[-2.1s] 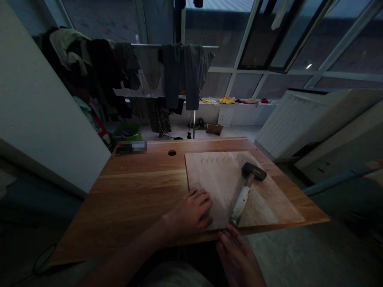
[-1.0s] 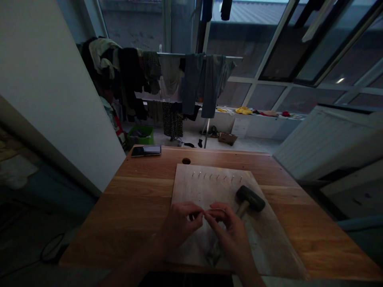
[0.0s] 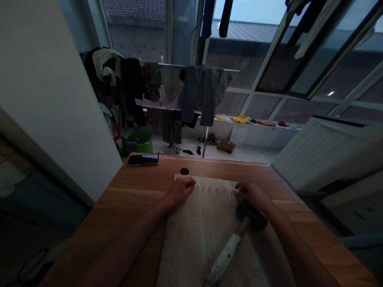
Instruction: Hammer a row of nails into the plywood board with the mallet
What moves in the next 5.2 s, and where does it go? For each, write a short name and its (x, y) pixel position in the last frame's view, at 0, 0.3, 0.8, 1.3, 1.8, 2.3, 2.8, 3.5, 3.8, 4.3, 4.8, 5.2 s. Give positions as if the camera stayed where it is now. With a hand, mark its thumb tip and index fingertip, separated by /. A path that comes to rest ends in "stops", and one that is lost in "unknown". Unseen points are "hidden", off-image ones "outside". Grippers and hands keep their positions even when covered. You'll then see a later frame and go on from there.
plywood board: (218, 227) (218, 227) (218, 227) (218, 227) (218, 227) (218, 227) (218, 227) (206, 228) (163, 223) (149, 221) (195, 221) (214, 223)
mallet with white handle: (238, 235) (238, 235) (238, 235) (238, 235) (238, 235) (238, 235) (238, 235) (238, 235) (238, 235) (238, 235) (238, 235) (265, 255)
left hand: (193, 188)/(196, 185) (197, 186)/(200, 186) (205, 187)/(207, 185) (208, 193)/(211, 190) (208, 212)/(213, 211) (208, 213)/(212, 214) (195, 211)/(197, 214) (179, 247)/(180, 224) (128, 227)/(131, 209) (112, 214)/(111, 206) (165, 226)/(163, 211) (215, 227)/(206, 199)
right hand: (237, 191)/(235, 189) (234, 191)/(230, 191) (224, 189)/(220, 193) (214, 200)/(211, 199) (213, 209)/(215, 200) (212, 212)/(219, 206) (235, 224)/(235, 222) (257, 252)/(248, 237) (213, 240)/(207, 225) (187, 237)/(180, 230) (216, 225)/(213, 216) (255, 240)/(252, 233)

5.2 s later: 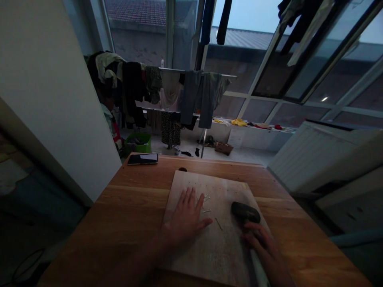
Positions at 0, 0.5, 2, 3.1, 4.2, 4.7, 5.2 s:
mallet with white handle: (252, 241) (269, 238) (257, 210) (254, 202) (260, 201) (249, 194) (248, 195)
left hand: (211, 221)/(203, 196) (234, 232)/(236, 224) (236, 189)/(239, 188) (236, 193)/(237, 186) (232, 189)/(234, 190) (230, 187)/(231, 185) (229, 190)/(231, 184)
right hand: (246, 232)/(245, 227) (258, 225)/(265, 223) (250, 210)/(249, 216) (252, 204)/(249, 203) (258, 199)/(259, 209) (245, 195)/(246, 195) (244, 196)/(244, 198)

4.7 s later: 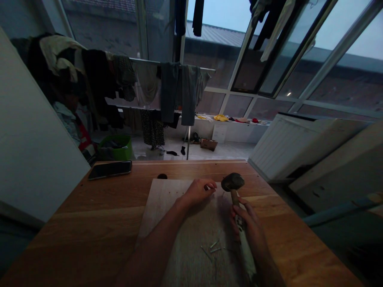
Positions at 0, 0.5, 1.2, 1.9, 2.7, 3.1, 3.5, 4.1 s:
plywood board: (194, 230) (194, 230) (194, 230) (195, 236) (189, 213) stops
mallet with white handle: (239, 214) (237, 215) (243, 217) (263, 220) (241, 203) (239, 203) (229, 192) (220, 195)
steel nail: (214, 191) (214, 192) (205, 179) stops
left hand: (216, 191)/(217, 189) (215, 195)/(217, 187) (216, 197)/(215, 185) outside/(251, 263) (228, 221)/(225, 215) (228, 213)/(230, 213) (197, 175)/(199, 173) (198, 179)/(200, 178)
right hand: (233, 203)/(234, 201) (232, 205)/(232, 205) (237, 205)/(238, 205) (261, 205)/(263, 215) (237, 188)/(239, 191) (234, 188)/(237, 190) (223, 177)/(225, 178) (214, 180)/(213, 178)

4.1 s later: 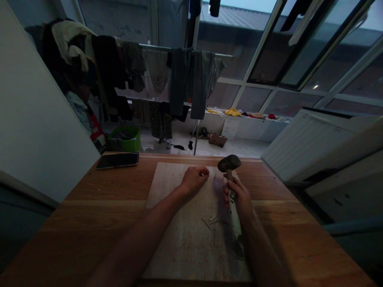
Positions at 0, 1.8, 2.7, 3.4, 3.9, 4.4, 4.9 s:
mallet with white handle: (232, 196) hidden (220, 195) (214, 200) (233, 196) (230, 196) (229, 195)
steel nail: hidden (218, 184) (200, 174) stops
left hand: (206, 176)/(209, 175) (216, 194)/(216, 191) (199, 176)/(202, 172) (198, 176)/(203, 167) (220, 222)/(213, 217) (192, 182)/(194, 183) (190, 176)/(193, 179)

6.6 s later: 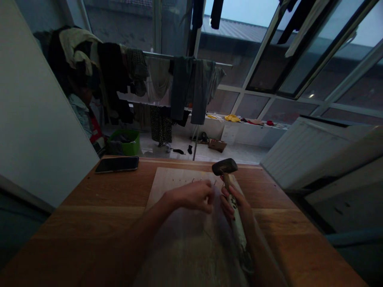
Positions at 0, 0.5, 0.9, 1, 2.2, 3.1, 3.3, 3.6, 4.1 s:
mallet with white handle: (233, 203) (225, 197) (208, 200) (206, 201) (223, 200) (205, 200) (204, 201) (201, 203) (200, 205)
steel nail: (209, 198) (186, 177) stops
left hand: (208, 210)/(207, 206) (186, 176)/(188, 173) (186, 179)/(188, 177) (185, 180)/(189, 176) (209, 241)/(211, 239) (180, 177)/(184, 175) (179, 177)/(183, 176) (180, 179)/(184, 171) (179, 181)/(183, 172)
right hand: (228, 186)/(223, 180) (219, 181)/(219, 188) (201, 185)/(201, 188) (200, 186)/(199, 187) (218, 183)/(218, 192) (201, 185)/(198, 184) (199, 186)/(195, 181) (195, 188)/(191, 185) (194, 189)/(190, 186)

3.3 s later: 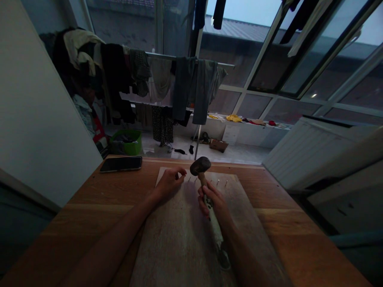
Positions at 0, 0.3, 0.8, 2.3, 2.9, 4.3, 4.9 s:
plywood board: (200, 220) (200, 220) (200, 220) (200, 220) (200, 220) (200, 220) (215, 230)
mallet with white handle: (208, 201) (205, 203) (204, 205) (229, 197) (215, 200) (226, 225) (236, 229)
left hand: (183, 177)/(186, 176) (183, 179)/(187, 172) (182, 181)/(186, 172) (181, 179)/(182, 178) (175, 178)/(177, 177) (175, 172)/(176, 168) (184, 201)/(180, 189)
right hand: (203, 186)/(199, 181) (199, 188)/(195, 185) (198, 190)/(194, 186) (223, 182)/(224, 190) (210, 185)/(207, 182) (229, 220)/(221, 222) (284, 278)/(279, 251)

